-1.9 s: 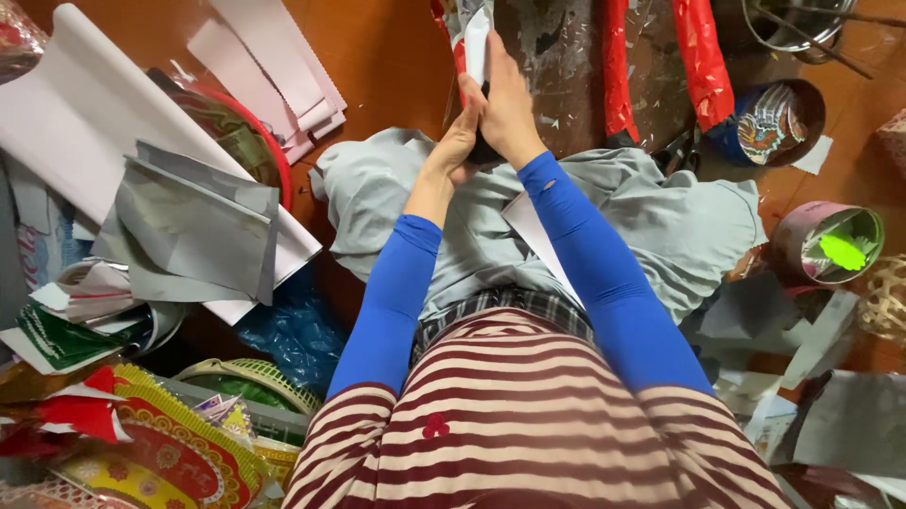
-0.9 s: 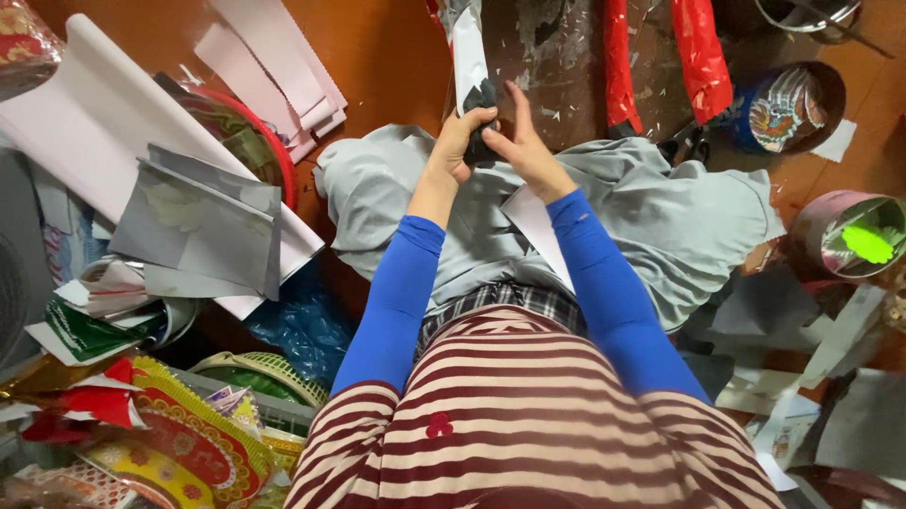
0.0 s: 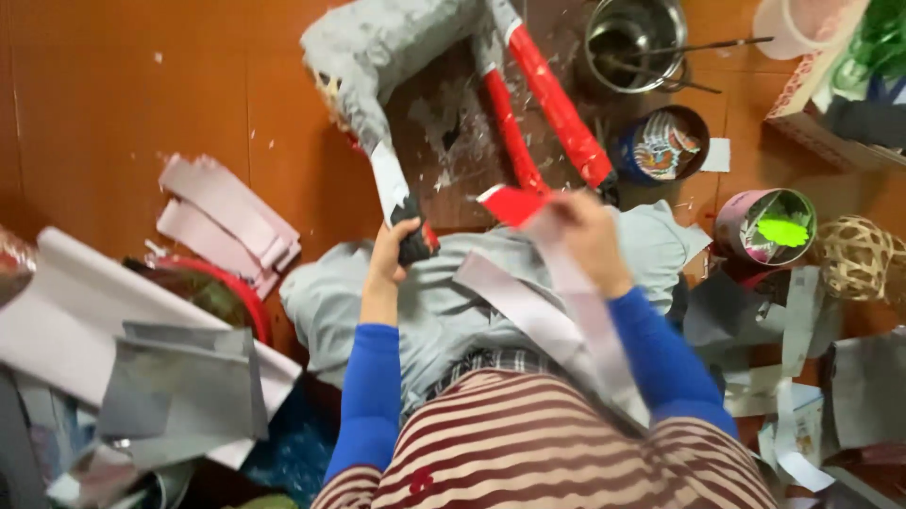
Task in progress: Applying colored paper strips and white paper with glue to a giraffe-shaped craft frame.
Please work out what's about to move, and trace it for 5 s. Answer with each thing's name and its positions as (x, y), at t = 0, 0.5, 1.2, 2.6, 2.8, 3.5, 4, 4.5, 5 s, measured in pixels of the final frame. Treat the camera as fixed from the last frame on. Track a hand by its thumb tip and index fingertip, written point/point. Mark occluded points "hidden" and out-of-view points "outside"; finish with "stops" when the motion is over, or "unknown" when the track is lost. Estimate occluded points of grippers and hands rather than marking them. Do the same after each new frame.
giraffe-shaped bamboo craft frame: (396, 42) (413, 17) (396, 34) (390, 180) (397, 182) (394, 181) (395, 180) (392, 176) (399, 178)
red paper strip with white back: (566, 269) (700, 127) (602, 135) (458, 218) (470, 215) (476, 202) (481, 202) (485, 200) (488, 195)
left hand: (417, 220)/(418, 222) (416, 220)/(416, 219) (411, 216)/(414, 222) (401, 251)/(400, 249) (402, 249)/(402, 247) (399, 250)/(398, 234) (443, 248)/(422, 229) (438, 241)/(422, 228) (406, 238)/(429, 225)
right hand: (558, 218)/(550, 201) (601, 27)/(614, 32) (591, 123)/(581, 118) (462, 247)/(463, 269) (457, 231)/(455, 228) (448, 227)/(453, 233) (454, 228)/(451, 228) (475, 233)/(478, 256) (413, 230)/(438, 198)

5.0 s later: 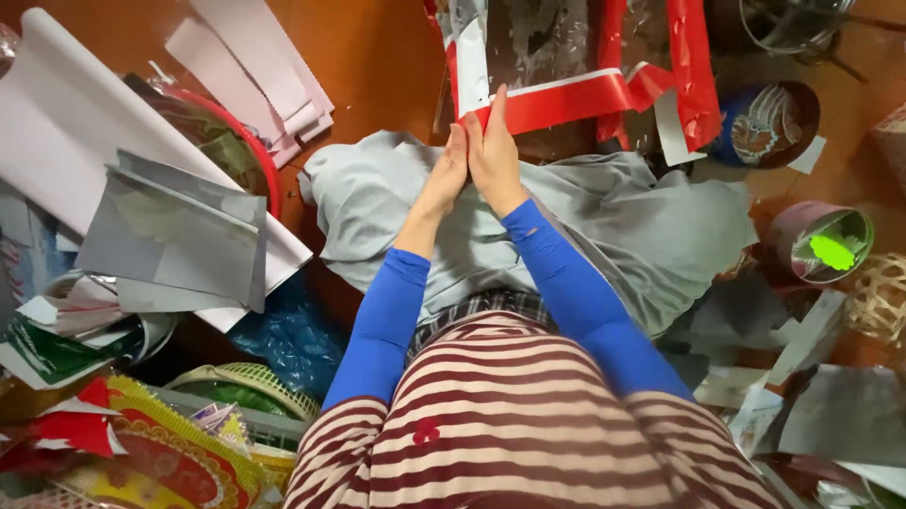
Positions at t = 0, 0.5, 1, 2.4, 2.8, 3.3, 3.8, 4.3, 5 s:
giraffe-shaped bamboo craft frame: (469, 42) (475, 44) (475, 38) (467, 4) outside outside outside outside outside
red paper strip with white back: (573, 99) (560, 120) (364, 52) (515, 55) (485, 118) (481, 98) (362, 55) (505, 88) (467, 118)
left hand: (454, 123)/(480, 116) (465, 131)/(472, 121) (432, 49)/(388, 9) (497, 142)/(475, 108) (503, 158)/(450, 91) (396, 123)/(397, 129) (407, 59)/(409, 53) (483, 107)/(451, 81) (493, 146)/(460, 88)
right hand: (468, 115)/(506, 85) (465, 119)/(463, 107) (451, 147)/(484, 81) (462, 107)/(463, 102) (472, 96)/(460, 88) (464, 98)/(450, 101) (434, 118)/(470, 74) (492, 92)/(485, 94) (450, 83)/(440, 87)

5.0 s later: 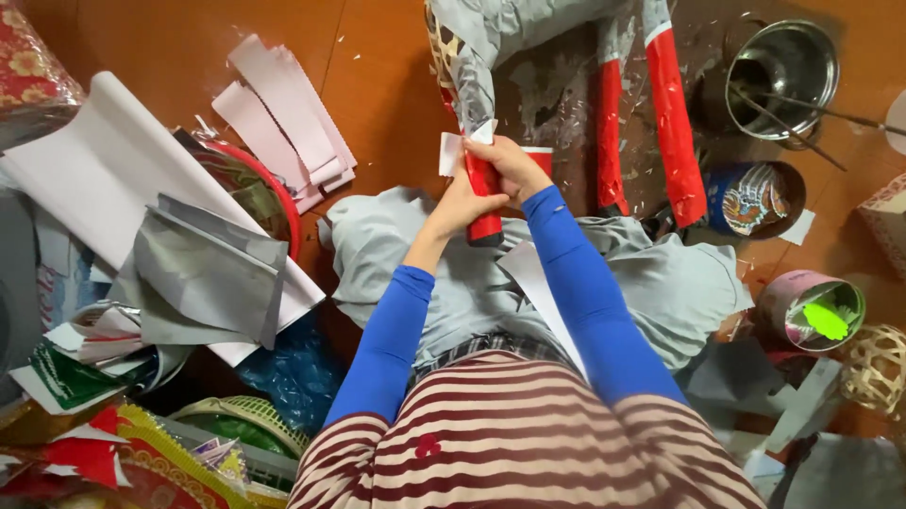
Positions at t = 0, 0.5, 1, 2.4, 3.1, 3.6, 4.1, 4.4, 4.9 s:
giraffe-shaped bamboo craft frame: (531, 17) (538, 10) (543, 3) outside outside outside outside stops
red paper strip with white back: (481, 170) (432, 132) (517, 123) (426, 98) (481, 51) (468, 53) (466, 42) (471, 32) (468, 31)
left hand: (504, 194)/(476, 144) (414, 122)/(342, 97) (485, 131)/(440, 95) (410, 86)/(380, 57) (487, 79)/(481, 48) (474, 78)/(477, 53) (456, 78)/(458, 37) (460, 70)/(454, 33) (467, 63)/(464, 37)
right hand: (468, 140)/(459, 142) (468, 139)/(468, 128) (508, 131)/(502, 132) (482, 80)/(452, 100) (488, 182)/(483, 162) (802, 133)/(830, 110) (449, 203)/(478, 152) (456, 201)/(480, 148) (460, 206)/(478, 156)

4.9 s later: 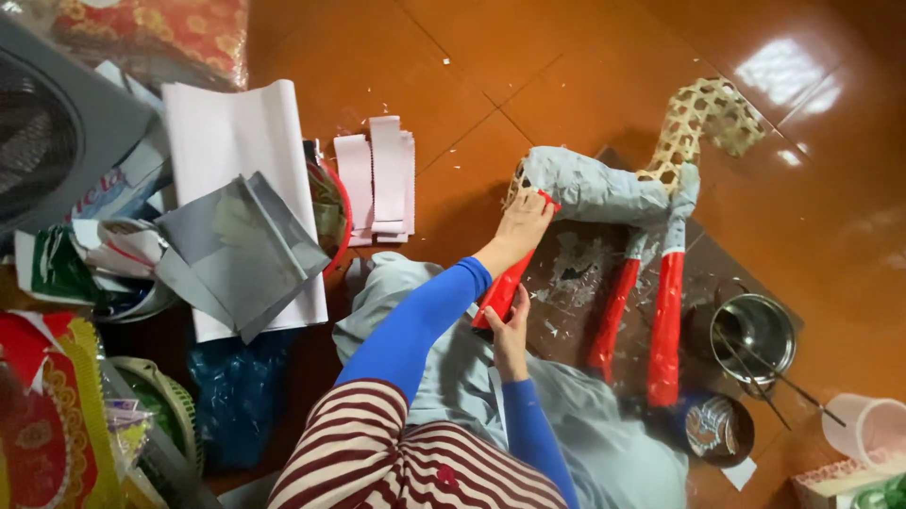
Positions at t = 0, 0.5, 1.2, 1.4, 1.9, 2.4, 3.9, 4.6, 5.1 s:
giraffe-shaped bamboo craft frame: (602, 191) (595, 188) (618, 105) (609, 101) (554, 121) (526, 72) stops
red paper strip with white back: (544, 202) (541, 208) (537, 175) (504, 183) (487, 199) (453, 200) stops
red paper strip with white back: (498, 403) (498, 403) (498, 403) (498, 403) (498, 403) (498, 403) (551, 407) (643, 284) (690, 291)
left hand: (543, 218)/(550, 202) (547, 202)/(550, 194) (512, 252)/(504, 198) (483, 273)/(471, 205) (465, 288)/(452, 225) (433, 264)/(429, 229) (520, 317)/(517, 307) (582, 329)/(585, 340) (595, 312)/(619, 322)
right hand: (486, 309)/(518, 281) (487, 304)/(520, 278) (607, 279)/(619, 228) (544, 293)/(579, 247) (519, 298)/(550, 256) (541, 358)/(562, 329) (590, 463)/(600, 409) (758, 219)/(775, 202) (760, 205)/(753, 219)

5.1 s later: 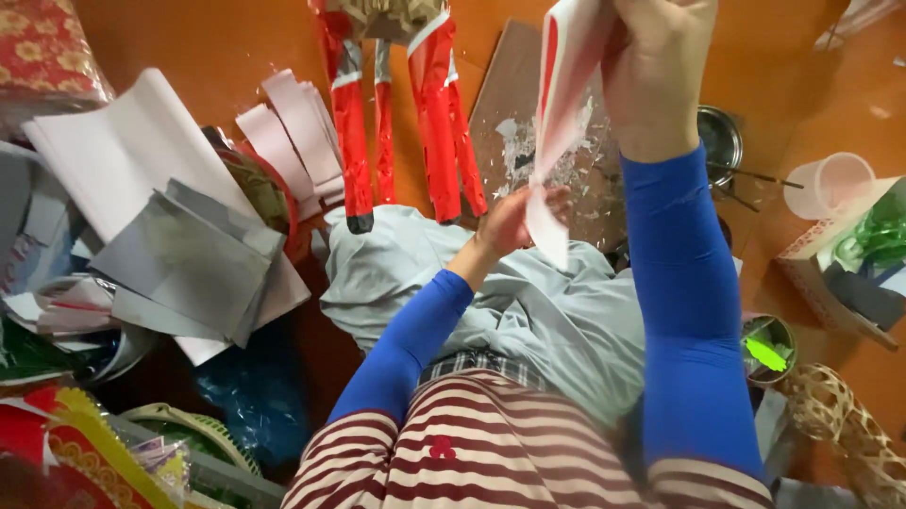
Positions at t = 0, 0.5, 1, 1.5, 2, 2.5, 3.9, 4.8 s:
red paper strip with white back: (566, 92) (584, 114) (575, 233) (541, 240) (536, 253) (531, 271) (541, 190) (535, 171)
torn half of white-backed paper strip: hidden hidden hidden hidden hidden hidden (500, 285) (507, 201)
left hand: (533, 187)/(559, 187) (528, 203)/(532, 222) (499, 200)/(497, 181) (521, 262)/(535, 234) (516, 253)/(518, 253) (517, 258)/(520, 250) (517, 231)/(520, 196) (488, 241)/(491, 232)
right hand: outside/(623, 2) outside (550, 161)/(540, 143) (521, 248)/(519, 239) (526, 245)/(523, 244) (551, 229)/(550, 239) (531, 238)/(532, 227) (712, 207)/(723, 180)

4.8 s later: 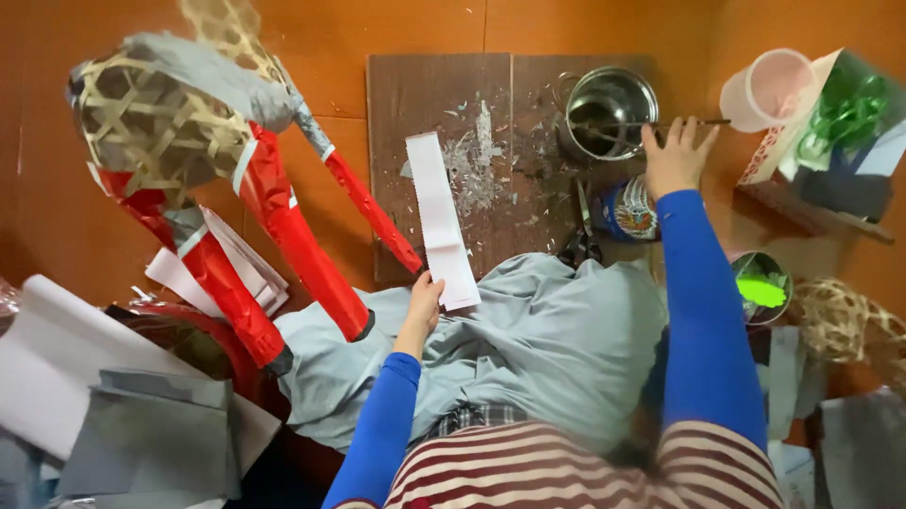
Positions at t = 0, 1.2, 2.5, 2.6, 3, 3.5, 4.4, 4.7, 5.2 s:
red paper strip with white back: (442, 219) (454, 211) (445, 215) (446, 215) (441, 212) (442, 208) (456, 218) (465, 200) (284, 368)
torn half of white-backed paper strip: (444, 233) (435, 238) (400, 214) stops
long-handled glue brushes: (658, 124) (616, 145) (450, 222) (439, 190) (436, 209) (478, 277) (602, 134) (540, 213) (540, 213)
left hand: (445, 278)/(445, 267) (452, 265)/(449, 265) (454, 282)/(460, 266) (453, 283)/(459, 266) (449, 266)/(452, 247) (444, 238)/(455, 229) (446, 229)/(448, 210) (452, 228)/(453, 194) (214, 361)/(200, 350)
right hand: (651, 155)/(651, 123) (636, 175)/(633, 172) (499, 252)/(487, 218) (487, 217)/(478, 187) (487, 224)/(480, 211) (528, 307)/(517, 285) (610, 155)/(621, 128) (487, 245)/(483, 237) (425, 372)/(417, 366)

